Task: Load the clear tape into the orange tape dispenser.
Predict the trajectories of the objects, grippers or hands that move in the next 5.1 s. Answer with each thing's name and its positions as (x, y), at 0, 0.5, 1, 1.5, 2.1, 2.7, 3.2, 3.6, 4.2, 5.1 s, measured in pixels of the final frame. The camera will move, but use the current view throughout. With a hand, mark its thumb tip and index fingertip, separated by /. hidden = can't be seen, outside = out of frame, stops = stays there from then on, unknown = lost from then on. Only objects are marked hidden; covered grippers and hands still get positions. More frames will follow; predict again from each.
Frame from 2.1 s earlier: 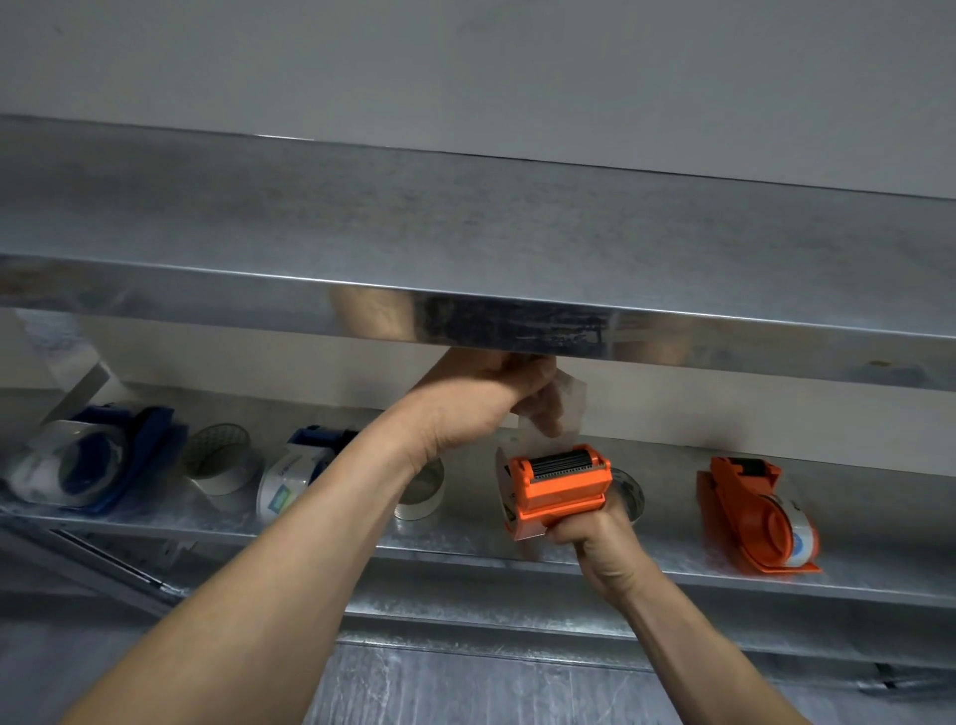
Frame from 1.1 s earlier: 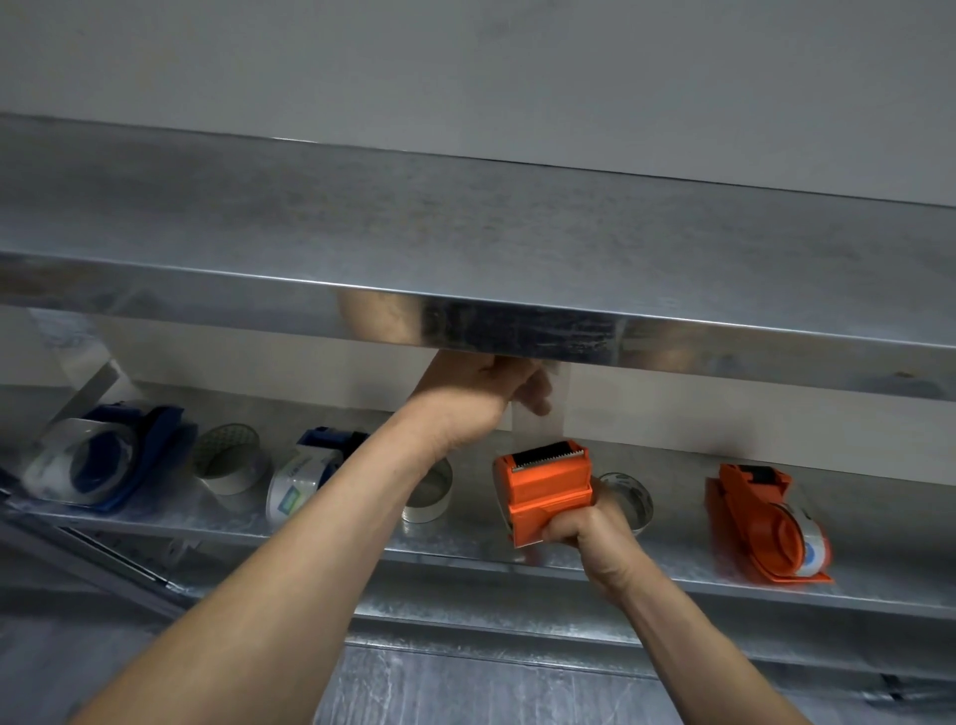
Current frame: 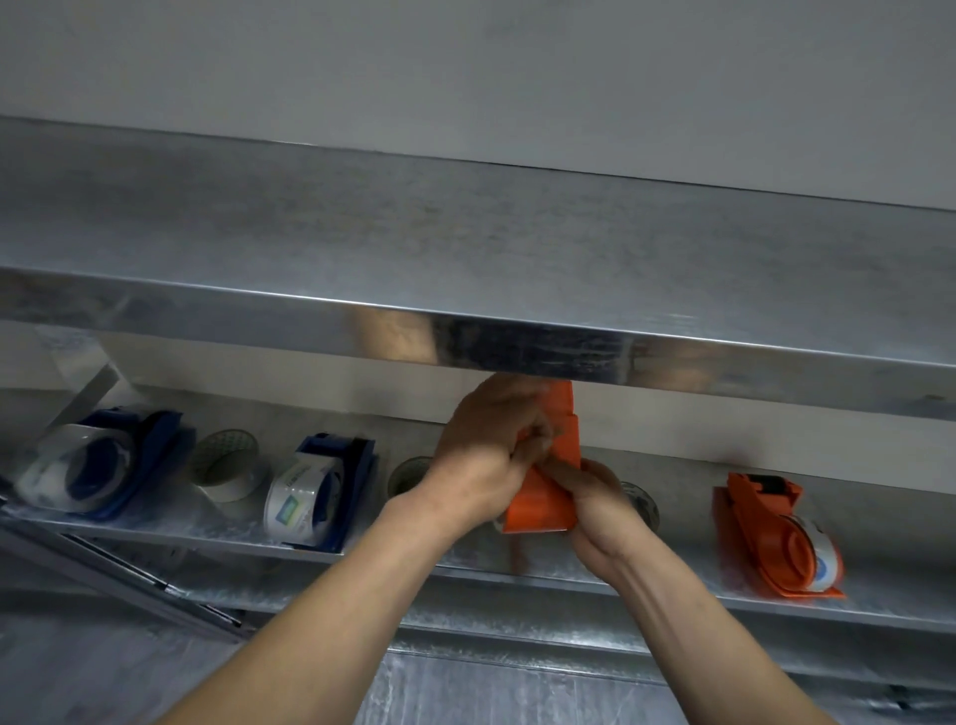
orange tape dispenser: (551, 460) (552, 455) (571, 453) (561, 448) (537, 475) (525, 499) (522, 514) stops
clear tape roll with white label: hidden hidden (525, 468) (529, 474) (536, 493) (523, 511) (520, 526) stops
left hand: (547, 441)/(543, 440) (558, 454)/(555, 460) (540, 468)/(536, 440) (549, 446)/(518, 424) (535, 478)/(523, 447) (519, 499)/(527, 476) (519, 509)/(530, 490) (518, 515)/(529, 491) (518, 517)/(532, 494) (520, 515)/(529, 499)
right hand: (530, 457)/(523, 456) (554, 429)/(533, 442) (596, 419)/(545, 421) (595, 431)/(570, 451) (540, 491)/(527, 477) (533, 505)/(521, 515) (526, 517)/(521, 535) (526, 513)/(519, 529) (528, 514)/(519, 530) (544, 520)/(530, 533)

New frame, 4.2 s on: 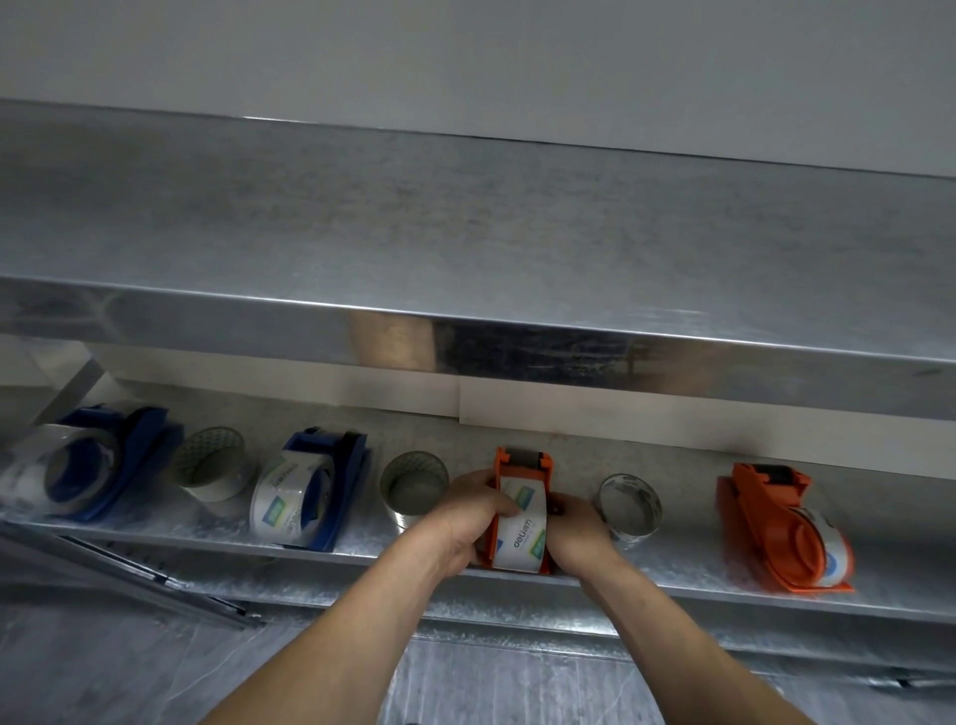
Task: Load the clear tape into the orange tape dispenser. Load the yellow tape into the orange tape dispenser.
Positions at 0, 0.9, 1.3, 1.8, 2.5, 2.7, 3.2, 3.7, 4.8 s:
orange tape dispenser: (787, 526) (787, 526) (787, 526) (787, 526) (787, 526) (787, 526) (787, 526) (800, 531) (820, 540)
nearly empty tape core: (828, 547) (828, 547) (828, 547) (828, 547) (828, 547) (828, 547) (828, 547) (832, 552) (839, 510)
left hand: (515, 514)/(529, 491) (516, 513)/(526, 496) (522, 509)/(494, 469) (566, 517)/(534, 462) (684, 599)/(695, 556) (728, 596)/(741, 553) (835, 576)/(811, 528) (850, 585)/(836, 543) (822, 466)/(833, 491)
right hand: (526, 509)/(516, 526) (542, 516)/(528, 529) (563, 525)/(567, 491) (597, 536)/(611, 499) (702, 626)/(723, 576) (748, 625)/(767, 577) (886, 587)/(875, 542) (879, 600)/(840, 543) (851, 552)/(828, 515)

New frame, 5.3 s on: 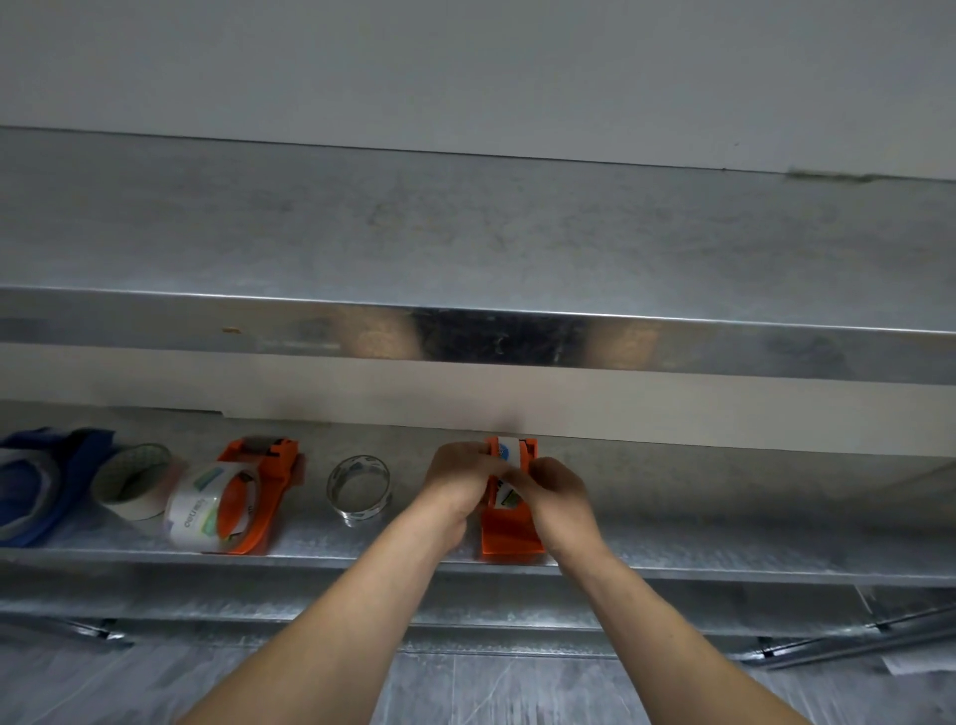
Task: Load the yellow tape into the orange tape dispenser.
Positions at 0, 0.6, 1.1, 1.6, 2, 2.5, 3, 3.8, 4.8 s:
nearly empty tape core: (509, 469) (590, 466) (636, 509) stops
left hand: (504, 465)/(509, 463) (486, 451)/(498, 452) (492, 452)/(502, 452) (494, 445)/(501, 449) (490, 446)/(497, 449) (444, 398)/(471, 412) (456, 422)/(492, 439) outside outside
right hand: (500, 467)/(505, 485) (579, 470)/(584, 495) (548, 509)/(551, 485) (509, 552)/(506, 545) (517, 528)/(516, 529) (623, 457)/(579, 454) (666, 483)/(619, 474) outside outside

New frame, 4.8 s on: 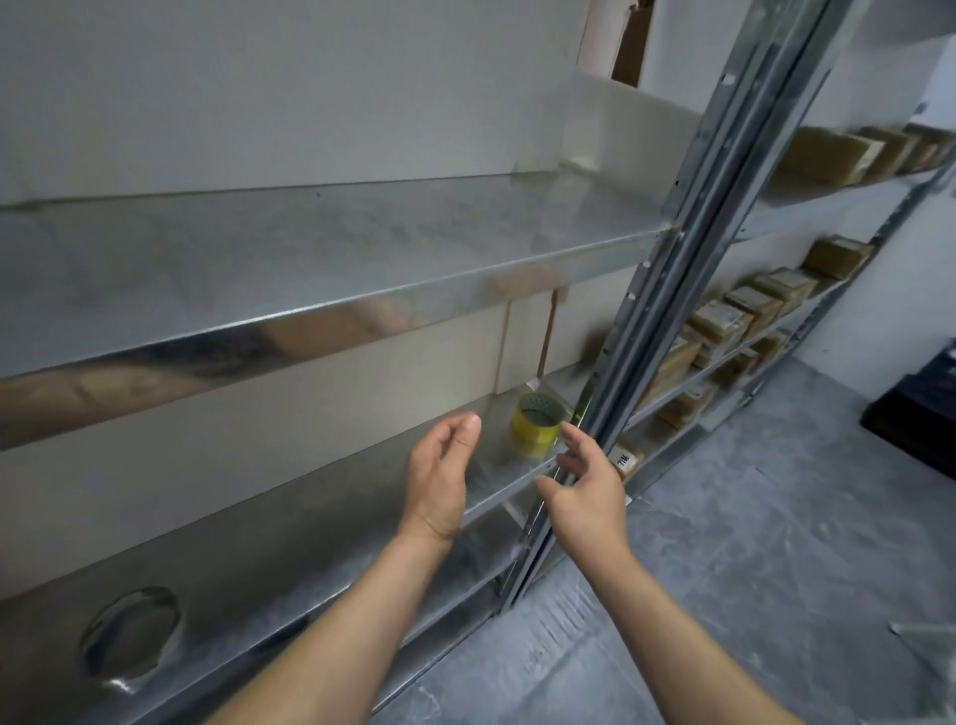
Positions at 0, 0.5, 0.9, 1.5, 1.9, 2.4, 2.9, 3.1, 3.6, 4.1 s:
yellow tape roll: (538, 423) (535, 424) (524, 428) (440, 407) (428, 423) (408, 474) (413, 518) (431, 528) (430, 552) (328, 654)
left hand: (474, 421)/(485, 417) (478, 366)/(487, 380) (511, 341)/(512, 355) (476, 391)/(476, 371) (466, 426)/(466, 404) (465, 519)/(455, 502) (480, 539)/(478, 527) (502, 545)/(505, 535) (540, 598)/(532, 562) outside/(378, 712)
right hand: (537, 477)/(559, 419) (523, 435)/(522, 410) (529, 446)/(529, 444) (501, 355)/(490, 360) (484, 398)/(474, 389) (482, 539)/(472, 521) (505, 533)/(506, 555) (527, 509)/(533, 549) (533, 542)/(563, 564) (415, 715)/(435, 724)

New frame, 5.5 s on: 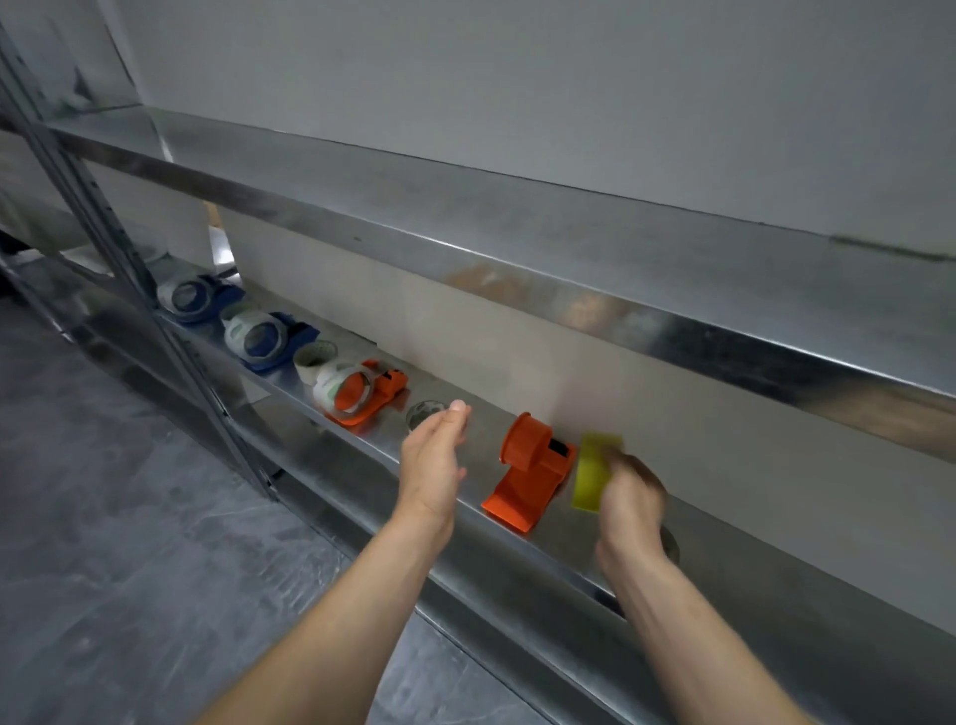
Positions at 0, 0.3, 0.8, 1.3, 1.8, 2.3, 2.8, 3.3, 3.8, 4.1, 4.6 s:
orange tape dispenser: (529, 472) (529, 472) (529, 472) (525, 479) (516, 488) (522, 486) (522, 485) (525, 483) (527, 484) (546, 486) (542, 484)
yellow tape roll: (596, 472) (592, 455) (560, 437) (542, 453) (522, 441) (521, 444) (516, 458) (507, 473) (507, 475) (499, 465) (492, 441)
left hand: (460, 400)/(474, 405) (499, 385)/(500, 382) (497, 367)/(503, 367) (517, 427)/(529, 424) (520, 434)/(531, 432) (524, 421)/(529, 435) (523, 431)/(523, 451) (517, 437)/(515, 469) (512, 469)/(516, 466) (489, 432)/(509, 444) (497, 412)/(502, 413)
right hand: (609, 448)/(596, 459) (606, 436)/(588, 449) (581, 426)/(560, 433) (569, 444)/(548, 443) (550, 424)/(535, 429) (575, 433)/(534, 433) (541, 449)/(520, 444) (514, 470)/(503, 482) (530, 462)/(525, 471) (572, 492)/(547, 480) (496, 492)/(489, 437)

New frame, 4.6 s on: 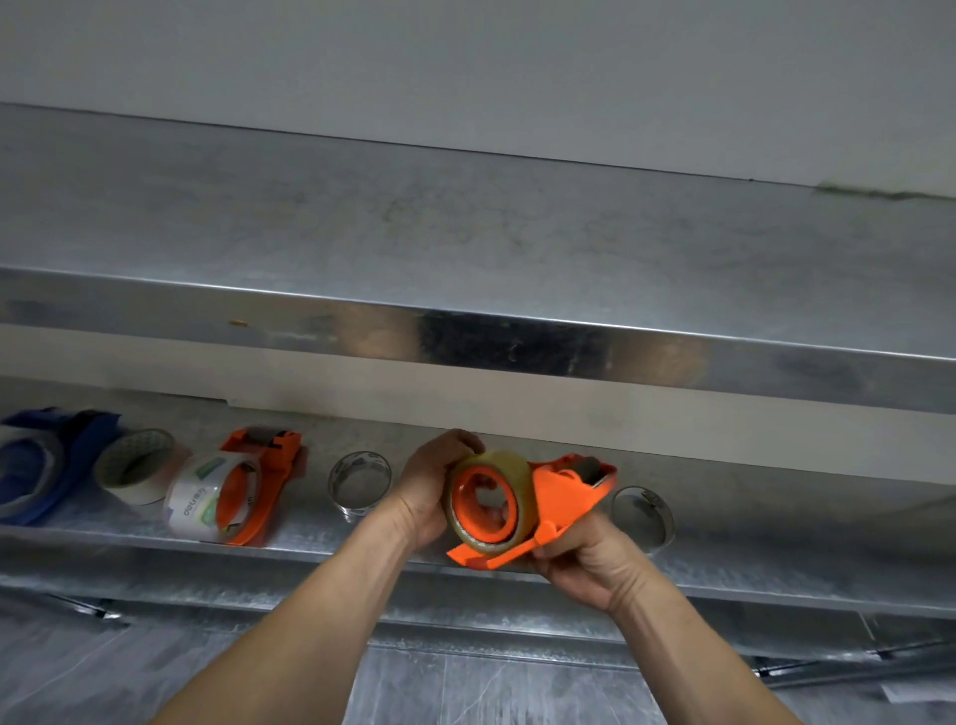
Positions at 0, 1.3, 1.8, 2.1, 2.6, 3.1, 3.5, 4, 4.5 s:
orange tape dispenser: (544, 511) (529, 504) (527, 499) (543, 483) (536, 487) (531, 498) (540, 495) (544, 495) (549, 492)
yellow tape roll: (491, 501) (532, 452) (529, 453) (529, 443) (525, 449) (521, 458) (521, 458) (526, 455) (530, 454)
left hand: (476, 457)/(482, 456) (514, 427)/(513, 422) (515, 423)/(521, 430) (504, 410)/(503, 423) (493, 407)/(498, 423) (487, 394)/(497, 412) (500, 397)/(508, 412) (510, 407)/(519, 422) (521, 414)/(524, 426)
right hand: (533, 566)/(493, 501) (524, 494)/(528, 477) (524, 504)/(529, 487) (521, 492)/(527, 472) (525, 497)/(526, 487) (528, 533)/(516, 497) (527, 544)/(514, 504) (537, 553)/(534, 522) (529, 545)/(526, 508)

